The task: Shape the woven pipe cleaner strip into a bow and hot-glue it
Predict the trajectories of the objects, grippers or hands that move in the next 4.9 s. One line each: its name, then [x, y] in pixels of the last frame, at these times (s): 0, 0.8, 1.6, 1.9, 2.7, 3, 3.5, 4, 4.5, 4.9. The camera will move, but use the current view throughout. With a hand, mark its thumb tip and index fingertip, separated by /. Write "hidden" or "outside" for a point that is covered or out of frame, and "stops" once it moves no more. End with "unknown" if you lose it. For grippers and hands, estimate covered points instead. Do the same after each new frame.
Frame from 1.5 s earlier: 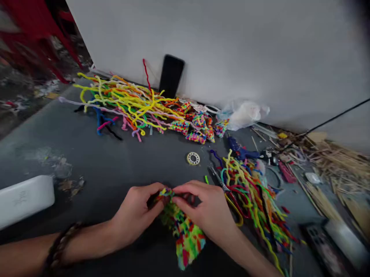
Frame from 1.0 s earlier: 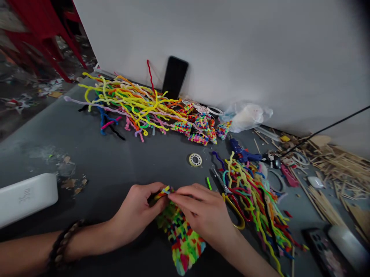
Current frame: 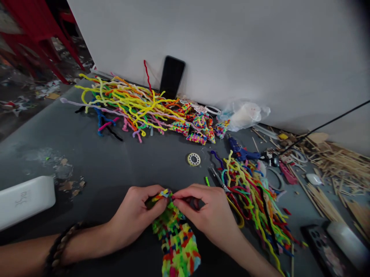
left hand: [169, 198]/[167, 209] [161, 200]/[169, 203] [169, 199]/[171, 196] [166, 196]/[169, 196] [167, 194]/[168, 198] [167, 195]/[171, 202] [169, 190]/[166, 200] [167, 189]/[165, 201] [167, 196]/[167, 203] [165, 193]/[164, 202]
right hand: [175, 201]/[172, 200] [178, 208]/[169, 207] [173, 202]/[176, 195] [173, 197]/[171, 195] [174, 209]/[168, 199] [172, 213]/[167, 203] [176, 199]/[173, 193] [175, 196]/[170, 195] [175, 198]/[169, 199] [174, 198]/[168, 198]

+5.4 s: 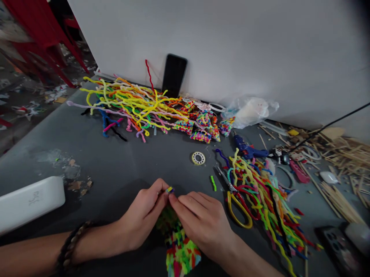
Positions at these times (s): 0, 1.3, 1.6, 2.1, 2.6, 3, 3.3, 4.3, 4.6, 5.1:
left hand: [169, 191]/[168, 203] [173, 192]/[169, 204] [172, 191]/[169, 204] [170, 189]/[167, 205] [173, 196]/[173, 201] [174, 198]/[171, 206] [175, 198]/[174, 206] [172, 194]/[176, 203] [175, 201]/[179, 199] [174, 200]/[169, 196]
right hand: [177, 205]/[170, 199] [182, 208]/[173, 197] [181, 225]/[170, 201] [177, 219]/[169, 203] [186, 192]/[178, 189] [182, 195]/[176, 197] [183, 194]/[178, 198] [176, 214]/[170, 204] [181, 210]/[177, 210] [180, 198]/[174, 198]

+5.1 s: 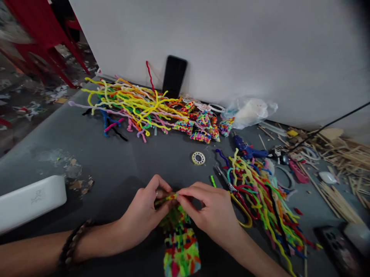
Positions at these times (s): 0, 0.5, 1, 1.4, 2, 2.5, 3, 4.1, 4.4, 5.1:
multicolored woven pipe cleaner strip: [179, 234] [178, 220] [176, 221] [172, 216] [169, 211] [169, 212] [172, 215] [176, 205] [171, 198] [172, 196]
left hand: [174, 199]/[169, 195] [181, 202]/[174, 193] [177, 202]/[174, 198] [174, 194]/[173, 193] [173, 191]/[172, 189] [173, 190]/[173, 188] [174, 193]/[173, 190] [174, 196]/[175, 189] [171, 188]/[171, 184] [169, 185]/[170, 180]
right hand: [180, 197]/[175, 197] [190, 184]/[189, 189] [189, 185]/[185, 187] [183, 193]/[183, 200] [183, 197]/[183, 202] [180, 198]/[183, 204] [183, 197]/[184, 203] [186, 197]/[186, 201] [182, 194]/[181, 200] [181, 193]/[183, 206]

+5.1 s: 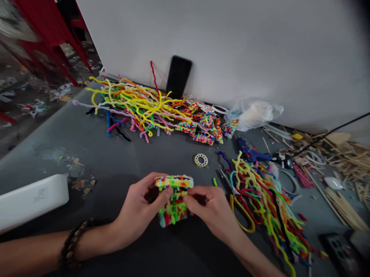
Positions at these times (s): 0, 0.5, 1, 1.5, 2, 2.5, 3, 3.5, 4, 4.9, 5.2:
multicolored woven pipe cleaner strip: [175, 199] [181, 190] [187, 180] [183, 188] [184, 182] [187, 194] [183, 190] [176, 209] [186, 213] [180, 199] [187, 201]
left hand: [172, 187]/[172, 182] [175, 190]/[175, 182] [175, 190]/[183, 192] [175, 195]/[173, 207] [179, 199]/[178, 208] [179, 199]/[178, 212] [182, 204]/[177, 215] [177, 189]/[175, 208] [186, 214]/[186, 195] [170, 191]/[170, 197] [176, 191]/[177, 190]
right hand: [184, 196]/[185, 208] [184, 192]/[189, 208] [191, 185]/[196, 201] [188, 192]/[193, 207] [190, 192]/[193, 209] [182, 202]/[185, 211] [183, 205]/[184, 212] [187, 213]/[191, 233] [203, 215]/[194, 215] [222, 202]/[211, 191] [187, 217]/[186, 218]

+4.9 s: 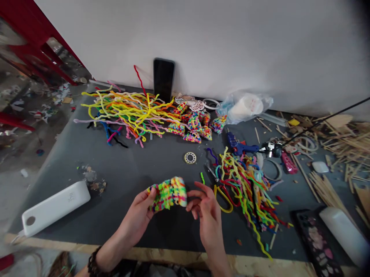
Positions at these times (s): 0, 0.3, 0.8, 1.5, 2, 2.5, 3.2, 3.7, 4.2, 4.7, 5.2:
multicolored woven pipe cleaner strip: [168, 194] [174, 195] [172, 195] [176, 201] [175, 205] [172, 206] [177, 211] [166, 198] [171, 202] [172, 204] [168, 211]
left hand: [159, 190]/[161, 192] [163, 190]/[166, 187] [173, 202]/[167, 194] [166, 195]/[170, 205] [167, 201]/[168, 211] [168, 199]/[170, 205] [171, 206]/[169, 217] [165, 194]/[160, 178] [159, 192]/[163, 200] [161, 197]/[166, 189] [153, 193]/[160, 195]
right hand: [198, 196]/[195, 185] [173, 207]/[174, 206] [176, 206]/[176, 206] [184, 203]/[182, 200] [185, 203]/[183, 200] [182, 204]/[180, 200] [183, 203]/[184, 212] [181, 204]/[179, 208] [192, 197]/[188, 203] [234, 179]/[227, 171] [250, 151]/[242, 138]

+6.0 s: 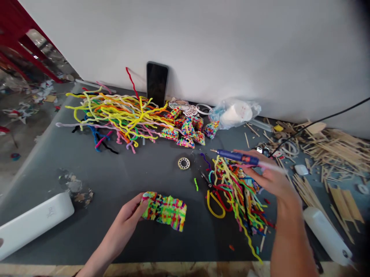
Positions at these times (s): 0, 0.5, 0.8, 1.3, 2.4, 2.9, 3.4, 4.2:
multicolored woven pipe cleaner strip: [164, 210] [159, 204] [159, 203] [161, 204] [161, 205] [160, 204] [161, 203] [162, 225]
blue hot glue gun: [242, 158] [236, 149] [228, 148] [229, 144] [234, 146] stops
pile of short colorful pipe cleaner offcuts: [236, 192] [236, 192] [236, 192] [236, 192] [247, 189] [242, 190] [239, 193] [239, 193]
left hand: [149, 200]/[155, 195] [146, 206]/[148, 195] [146, 203]/[148, 194] [147, 201]/[151, 194] [149, 201]/[152, 193] [149, 200]/[152, 192] [149, 201]/[152, 189] [159, 218]/[166, 207]
right hand: [242, 166]/[235, 157] [243, 157]/[244, 147] [238, 156]/[236, 147] [230, 152]/[235, 143] [208, 158]/[216, 144] [228, 174]/[243, 161] [243, 186]/[257, 170] [181, 200]/[176, 194]

